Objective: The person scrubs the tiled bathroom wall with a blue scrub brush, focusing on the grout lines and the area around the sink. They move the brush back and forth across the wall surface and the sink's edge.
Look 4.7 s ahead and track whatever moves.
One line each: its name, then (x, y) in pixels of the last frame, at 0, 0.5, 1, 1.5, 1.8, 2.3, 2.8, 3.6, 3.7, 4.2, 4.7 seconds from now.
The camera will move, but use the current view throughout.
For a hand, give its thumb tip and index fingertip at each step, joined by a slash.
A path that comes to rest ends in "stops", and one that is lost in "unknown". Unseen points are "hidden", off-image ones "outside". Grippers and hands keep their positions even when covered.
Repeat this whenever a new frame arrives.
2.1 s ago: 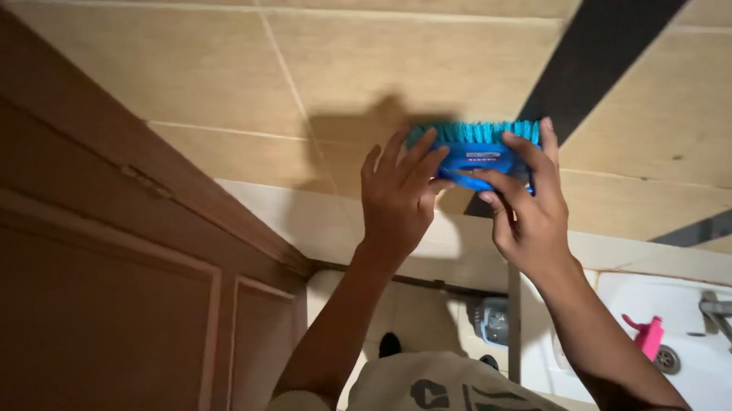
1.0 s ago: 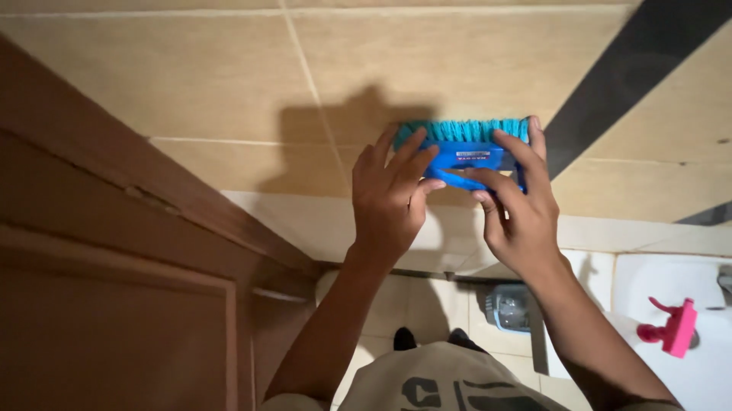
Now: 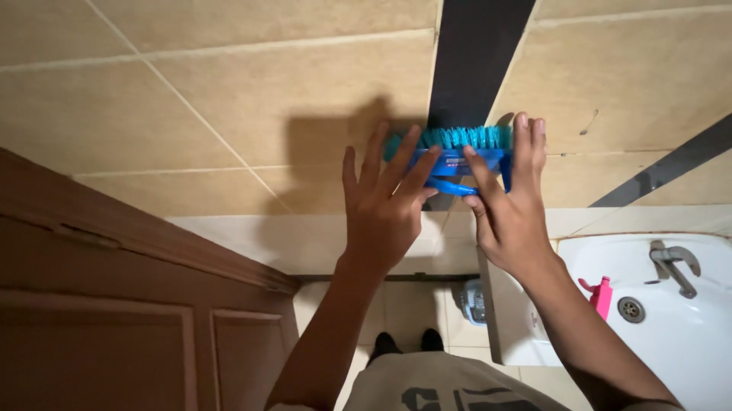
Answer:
blue scrub brush: (453, 160) (407, 161) (333, 162) (322, 162) (330, 170) (334, 182) (340, 176) (346, 150) (345, 150) (354, 166) (358, 180)
left hand: (435, 191)/(435, 146) (395, 190)/(384, 146) (324, 190)/(309, 150) (309, 187)/(297, 150) (317, 196)/(308, 160) (321, 206)/(313, 172) (328, 203)/(318, 169) (329, 176)/(314, 139) (328, 175)/(313, 139) (338, 192)/(322, 153) (344, 207)/(329, 170)
right hand: (464, 190)/(464, 150) (416, 192)/(415, 150) (343, 194)/(343, 150) (335, 193)/(332, 151) (345, 201)/(337, 162) (353, 211)/(342, 176) (357, 205)/(345, 171) (372, 180)/(359, 147) (372, 180)/(358, 148) (379, 195)/(363, 153) (394, 207)/(367, 174)

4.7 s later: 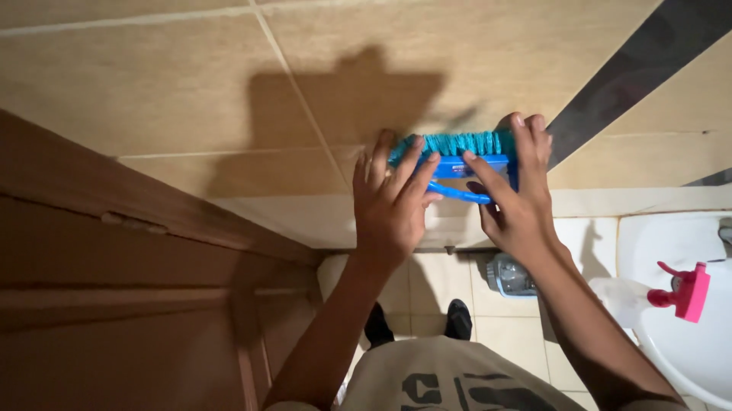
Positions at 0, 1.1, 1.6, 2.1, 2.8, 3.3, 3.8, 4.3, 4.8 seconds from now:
blue scrub brush: (456, 164) (455, 173) (466, 160) (476, 141) (454, 157) (444, 170) (444, 174) (456, 158) (450, 150)
left hand: (439, 195)/(434, 155) (438, 200)/(433, 163) (446, 187)/(437, 147) (454, 174)/(446, 126) (437, 190)/(425, 147) (431, 200)/(419, 159) (431, 204)/(419, 163) (436, 187)/(426, 146) (429, 179)/(420, 137)
right hand: (487, 193)/(467, 157) (479, 193)/(466, 166) (486, 182)/(476, 150) (482, 165)/(491, 127) (466, 175)/(466, 148) (457, 184)/(457, 163) (460, 191)/(455, 166) (467, 175)/(468, 148) (463, 172)/(464, 138)

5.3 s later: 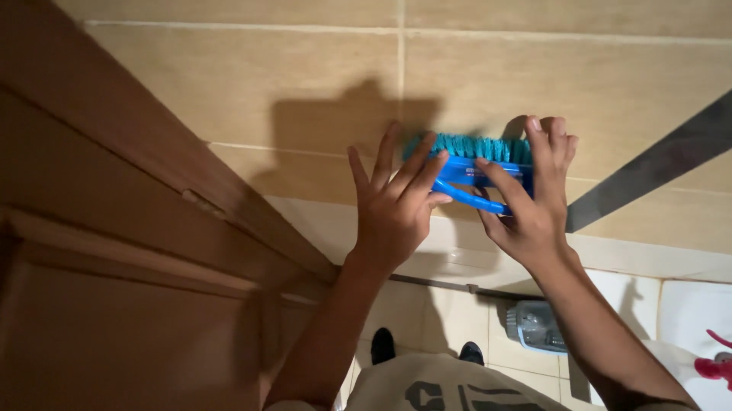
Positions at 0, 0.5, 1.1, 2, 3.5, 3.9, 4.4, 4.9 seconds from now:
blue scrub brush: (471, 170) (430, 168) (423, 178) (420, 195) (417, 195) (434, 198) (487, 206) (535, 212)
left hand: (448, 194)/(443, 153) (411, 192)/(400, 151) (404, 202)/(397, 164) (402, 214)/(396, 180) (399, 213)/(396, 181) (416, 216)/(415, 185) (471, 223)/(475, 191) (509, 224)/(526, 201)
right hand: (481, 188)/(482, 162) (443, 184)/(439, 161) (439, 196)/(435, 171) (439, 213)/(433, 187) (433, 213)/(429, 188) (448, 216)/(445, 192) (497, 223)/(501, 199) (544, 236)/(549, 207)

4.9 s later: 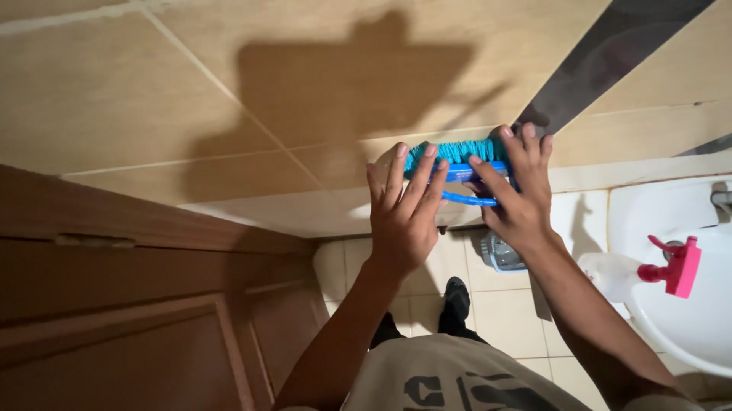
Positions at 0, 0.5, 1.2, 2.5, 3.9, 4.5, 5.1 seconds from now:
blue scrub brush: (460, 170) (469, 169) (414, 177) (365, 188) (367, 184) (366, 173) (369, 177)
left hand: (432, 191)/(444, 163) (445, 189)/(452, 160) (396, 202)/(392, 170) (346, 209)/(342, 180) (348, 206)/(343, 177) (346, 202)/(335, 166) (345, 203)/(340, 170)
right hand: (478, 188)/(474, 160) (498, 185)/(490, 160) (441, 190)/(429, 164) (390, 196)/(379, 177) (396, 193)/(383, 174) (391, 179)/(378, 160) (399, 186)/(383, 164)

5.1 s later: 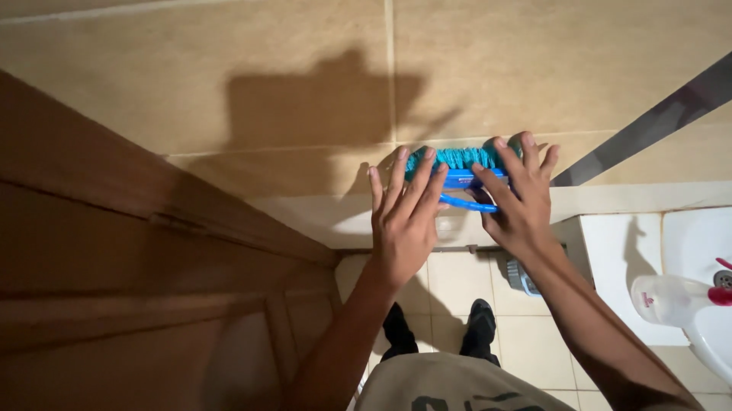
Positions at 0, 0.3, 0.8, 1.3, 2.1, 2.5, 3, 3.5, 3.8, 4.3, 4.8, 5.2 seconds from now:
blue scrub brush: (461, 177) (458, 183) (456, 192) (456, 192) (474, 174) (482, 169) (517, 167) (566, 165) (557, 169) (543, 181) (533, 190) (534, 188)
left hand: (439, 200)/(443, 167) (441, 204)/(441, 174) (440, 208)/(440, 181) (440, 210)/(440, 181) (451, 201)/(456, 163) (459, 196)/(463, 158) (492, 193)/(502, 155) (541, 191)/(559, 152) (535, 195)/(550, 156) (526, 201)/(534, 169) (523, 211)/(524, 179) (520, 211)/(522, 179)
right hand: (480, 191)/(474, 166) (478, 205)/(472, 174) (471, 211)/(469, 185) (463, 215)/(469, 185) (495, 193)/(488, 165) (506, 182)/(495, 157) (533, 185)/(529, 156) (563, 178)/(577, 150) (561, 183)/(570, 154) (548, 193)/(560, 168) (537, 202)/(552, 178) (542, 200)/(552, 178)

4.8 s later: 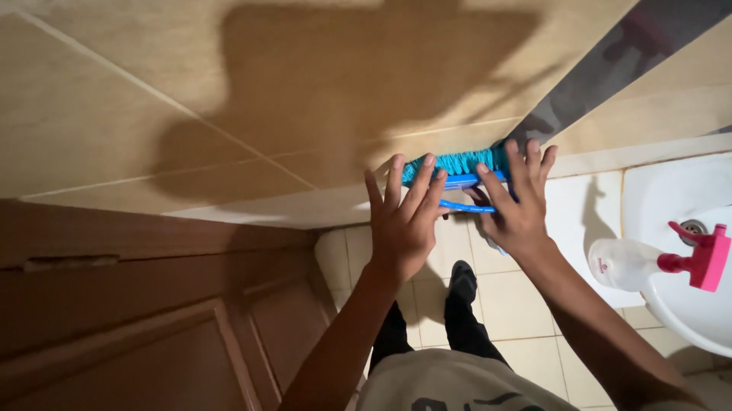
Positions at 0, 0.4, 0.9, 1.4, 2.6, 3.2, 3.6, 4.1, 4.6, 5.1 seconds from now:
blue scrub brush: (459, 180) (458, 180) (460, 174) (463, 166) (437, 178) (431, 185) (431, 185) (435, 178) (440, 168) (437, 169)
left hand: (447, 206)/(441, 174) (445, 207)/(439, 174) (439, 204)/(437, 168) (437, 200)/(441, 160) (416, 207)/(414, 172) (413, 208)/(412, 178) (414, 210)/(412, 179) (414, 207)/(411, 173) (419, 203)/(417, 164) (414, 203)/(412, 164)
right hand: (471, 189)/(478, 165) (474, 187)/(477, 166) (483, 191)/(479, 156) (483, 174)/(485, 143) (458, 187)/(448, 166) (458, 193)/(444, 173) (456, 191)/(443, 173) (464, 188)/(448, 167) (466, 175)/(457, 155) (457, 176)/(451, 154)

